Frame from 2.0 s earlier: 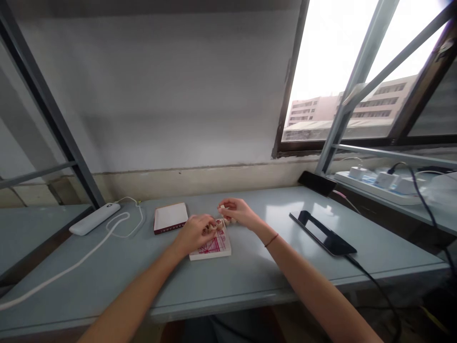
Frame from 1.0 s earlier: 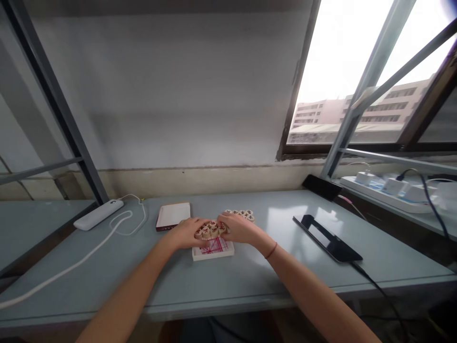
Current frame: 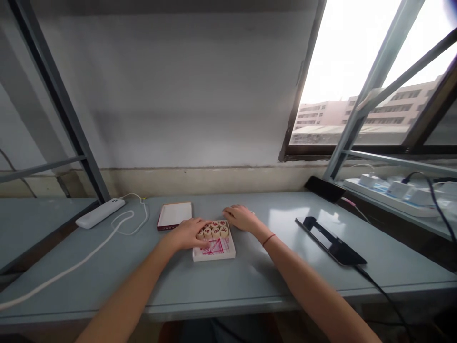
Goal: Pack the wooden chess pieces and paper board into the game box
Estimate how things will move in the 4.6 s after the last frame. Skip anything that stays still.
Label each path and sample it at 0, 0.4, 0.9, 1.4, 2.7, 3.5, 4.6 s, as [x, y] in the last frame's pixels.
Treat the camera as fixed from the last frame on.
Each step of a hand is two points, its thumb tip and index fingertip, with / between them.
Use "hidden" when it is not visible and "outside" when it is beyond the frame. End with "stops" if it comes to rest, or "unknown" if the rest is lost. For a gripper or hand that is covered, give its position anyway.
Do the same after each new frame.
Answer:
round wooden chess piece: hidden [227, 211] [229, 211] [215, 212] [218, 231] hidden hidden
left hand: [207, 244]/[213, 223] [209, 245]/[213, 223] [210, 244]/[213, 223] [218, 220]/[219, 211] [201, 243]/[204, 243] [209, 250]/[213, 248] [211, 248]/[207, 249]
right hand: [224, 213]/[224, 215] [228, 215]/[227, 212] [227, 215]/[227, 211] [214, 215]/[213, 213] [219, 237]/[214, 230] [249, 225]/[245, 222] [233, 213]/[232, 214]

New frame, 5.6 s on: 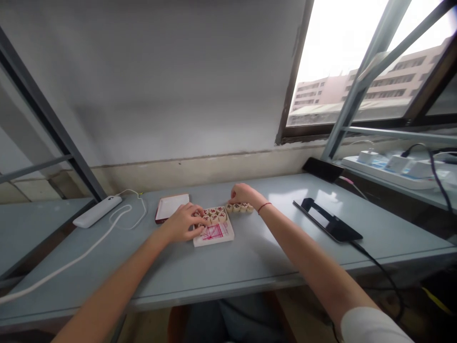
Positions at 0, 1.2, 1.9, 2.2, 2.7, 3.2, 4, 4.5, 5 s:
round wooden chess piece: [233, 198] [213, 210] [206, 224] [207, 227] [206, 224] [207, 224] hidden hidden hidden
round wooden chess piece: hidden hidden hidden hidden hidden [243, 200] [228, 197] [229, 200] [221, 223]
left hand: [203, 227]/[209, 226] [211, 220]/[211, 215] [197, 228]/[200, 227] [196, 228]/[198, 229] [205, 232]/[203, 225] [208, 230]/[210, 218] [216, 216]/[217, 202] [219, 227]/[222, 222] [212, 231]/[211, 226]
right hand: [232, 203]/[235, 202] [213, 212]/[213, 211] [212, 228]/[205, 228] [212, 230]/[211, 229] [210, 222]/[210, 223] [242, 200]/[243, 200] [223, 198]/[223, 192] [224, 200]/[225, 196] [222, 230]/[221, 228]

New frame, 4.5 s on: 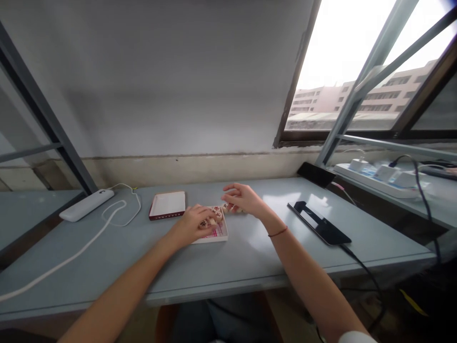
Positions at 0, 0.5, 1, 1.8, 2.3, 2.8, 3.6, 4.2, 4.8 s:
round wooden chess piece: [226, 199] [218, 222] [214, 222] [213, 223] [213, 223] [213, 223] hidden hidden hidden
round wooden chess piece: hidden [249, 201] [249, 201] [253, 202] [255, 202] [256, 203] [225, 205] [227, 211] [221, 222]
left hand: [216, 226]/[218, 221] [208, 230]/[207, 224] [204, 230]/[206, 223] [207, 227]/[205, 219] [208, 227]/[207, 220] [208, 227]/[207, 220] [223, 216]/[223, 204] [223, 231]/[219, 228] [221, 229]/[216, 222]
right hand: [222, 199]/[223, 195] [218, 230]/[218, 227] [219, 226]/[217, 225] [243, 192]/[246, 205] [257, 205]/[251, 203] [259, 207]/[256, 205] [224, 207]/[222, 207] [227, 212]/[226, 212] [223, 219]/[221, 219]

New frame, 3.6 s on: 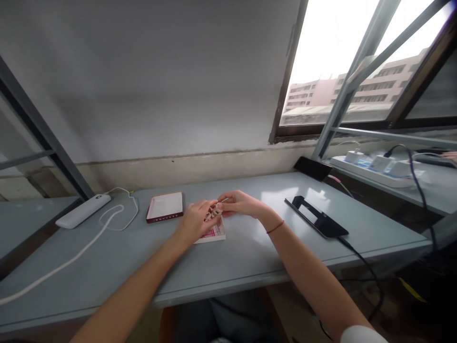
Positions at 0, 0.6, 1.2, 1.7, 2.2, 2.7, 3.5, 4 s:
round wooden chess piece: [220, 205] [222, 210] [217, 222] stops
left hand: [219, 216]/[218, 204] [219, 231]/[216, 227] [217, 228]/[212, 222] [218, 226]/[212, 222] [216, 227]/[213, 223] [216, 226]/[214, 225] [205, 229]/[209, 224] [204, 230]/[210, 222]
right hand: [219, 206]/[218, 207] [222, 212]/[222, 211] [219, 219]/[217, 219] [220, 221]/[219, 217] [220, 220]/[220, 217] [220, 219]/[219, 216] [222, 205]/[219, 202] [223, 206]/[218, 200]

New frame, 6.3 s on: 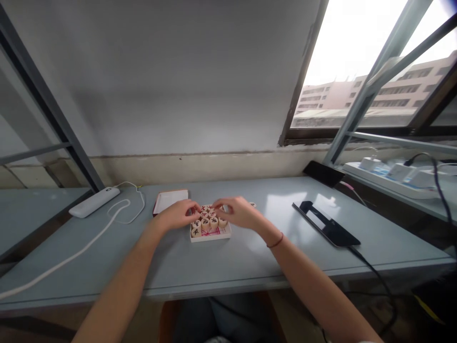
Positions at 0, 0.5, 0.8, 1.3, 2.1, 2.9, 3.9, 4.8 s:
round wooden chess piece: [235, 205] [234, 205] [227, 200] [219, 203] [214, 212] [210, 221] hidden hidden
left hand: [201, 214]/[201, 212] [205, 242]/[213, 207] [214, 227]/[213, 202] [210, 216]/[213, 216] [216, 214]/[215, 212] [203, 201]/[208, 204] [216, 220]/[216, 223] [215, 230]/[219, 221]
right hand: [219, 213]/[212, 210] [237, 208]/[230, 204] [227, 204]/[225, 198] [218, 204]/[219, 204] [219, 212]/[214, 207] [218, 222]/[208, 219] [225, 225]/[221, 233] [240, 207]/[237, 203]

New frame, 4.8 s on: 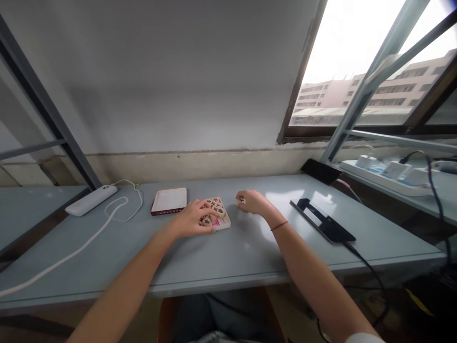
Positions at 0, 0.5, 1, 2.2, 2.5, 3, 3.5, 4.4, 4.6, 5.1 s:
round wooden chess piece: [241, 201] [220, 202] [215, 222] [205, 223] hidden hidden hidden hidden hidden hidden
round wooden chess piece: [249, 204] [249, 204] [249, 204] [249, 204] [249, 204] [243, 202] [220, 204] [222, 216] stops
left hand: [214, 228]/[218, 218] [217, 212]/[218, 205] [218, 229]/[221, 223] [209, 231]/[208, 224] [212, 232]/[222, 217] [224, 230]/[222, 225] [222, 214]/[223, 202] [221, 229]/[214, 219] [221, 227]/[212, 217] [210, 206]/[203, 207]
right hand: [239, 204]/[236, 200] [220, 204]/[218, 202] [223, 212]/[218, 204] [227, 218]/[222, 224] [240, 196]/[236, 197] [244, 206]/[239, 204] [220, 205]/[220, 202] [227, 220]/[220, 213] [225, 222]/[221, 217] [222, 218]/[218, 218]

